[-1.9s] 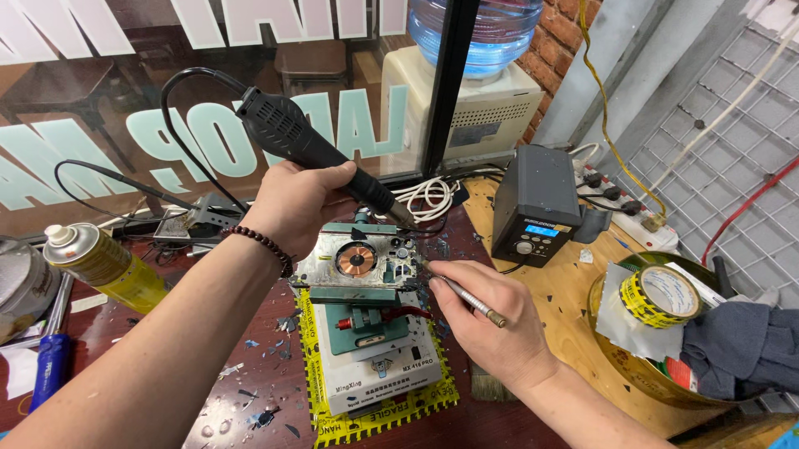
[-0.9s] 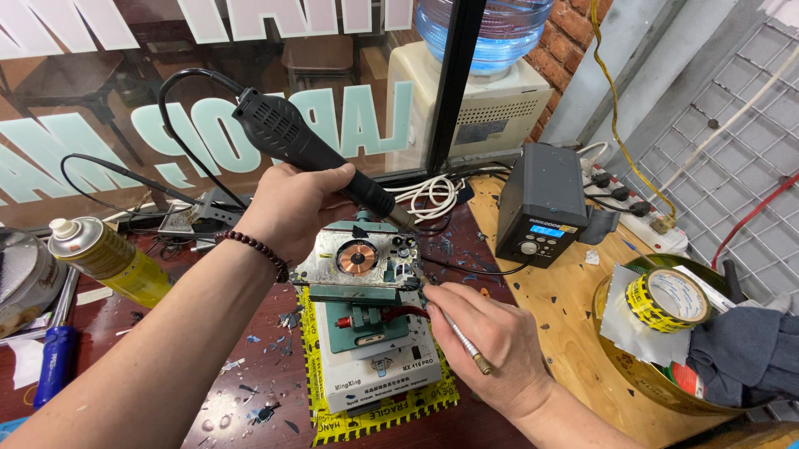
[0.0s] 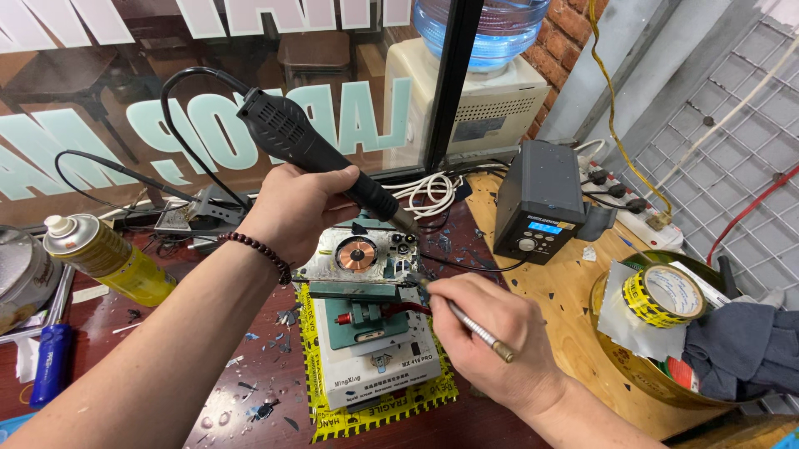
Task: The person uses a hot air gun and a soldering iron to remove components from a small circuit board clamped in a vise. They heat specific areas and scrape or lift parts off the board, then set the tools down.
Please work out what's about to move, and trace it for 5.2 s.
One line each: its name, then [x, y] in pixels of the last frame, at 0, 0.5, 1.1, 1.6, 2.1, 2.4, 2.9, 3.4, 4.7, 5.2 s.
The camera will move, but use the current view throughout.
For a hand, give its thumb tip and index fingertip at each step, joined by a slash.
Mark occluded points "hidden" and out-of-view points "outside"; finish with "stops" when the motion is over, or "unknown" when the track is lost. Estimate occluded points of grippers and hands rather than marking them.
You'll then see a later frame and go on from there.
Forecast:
black hot air gun: [320, 155] [314, 155] [319, 155] [320, 158] [318, 161] [320, 162] [317, 163] [319, 159] [387, 128] [556, 259]
metal-handled scraping knife: [467, 321] [472, 337] [468, 348] [472, 353] [457, 366] [453, 375] [489, 330] [458, 356] [600, 262] [642, 252]
left hand: [350, 172]/[350, 174] [346, 171]/[344, 171] [350, 172]/[349, 174] [351, 174]/[351, 177] [348, 175]/[348, 179] [352, 178]/[354, 182] [348, 180]/[350, 183] [350, 174]/[350, 177] [416, 148]/[409, 143] [525, 248]/[546, 247]
right hand: [439, 302]/[435, 294] [449, 315]/[443, 298] [445, 331]/[434, 309] [450, 326]/[442, 307] [441, 338]/[431, 317] [434, 360]/[421, 329] [467, 314]/[460, 292] [448, 340]/[437, 315] [594, 220]/[564, 249] [610, 277]/[617, 250]

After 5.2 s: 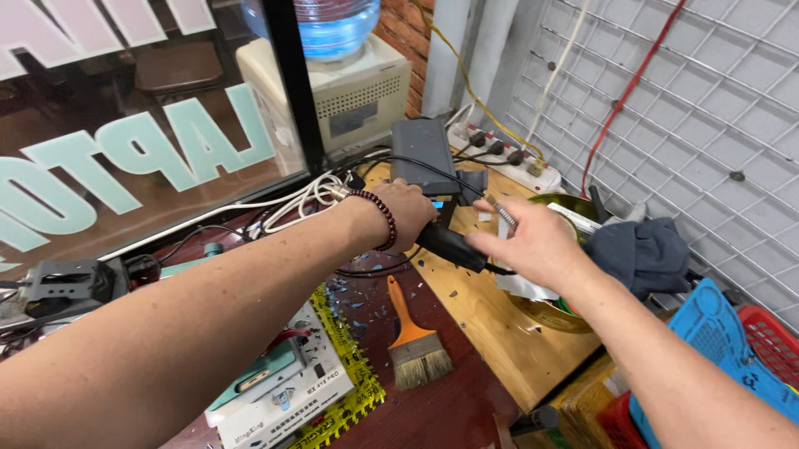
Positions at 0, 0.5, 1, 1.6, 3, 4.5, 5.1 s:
black hot air gun: [434, 237] [471, 174] [474, 177] [469, 199] stops
metal-handled scraping knife: [502, 211] [490, 241] [498, 234] hidden outside [97, 431] hidden
left hand: [404, 235]/[426, 227] [406, 163]/[406, 113] [392, 281]/[391, 255] [363, 325]/[362, 299] outside [112, 437]/[131, 420] [121, 436]/[144, 421]
right hand: [479, 243]/[483, 213] [469, 211]/[469, 227] [472, 213]/[480, 232] [486, 210]/[484, 222] [171, 375]/[169, 383] outside/[62, 411] outside/[74, 448]

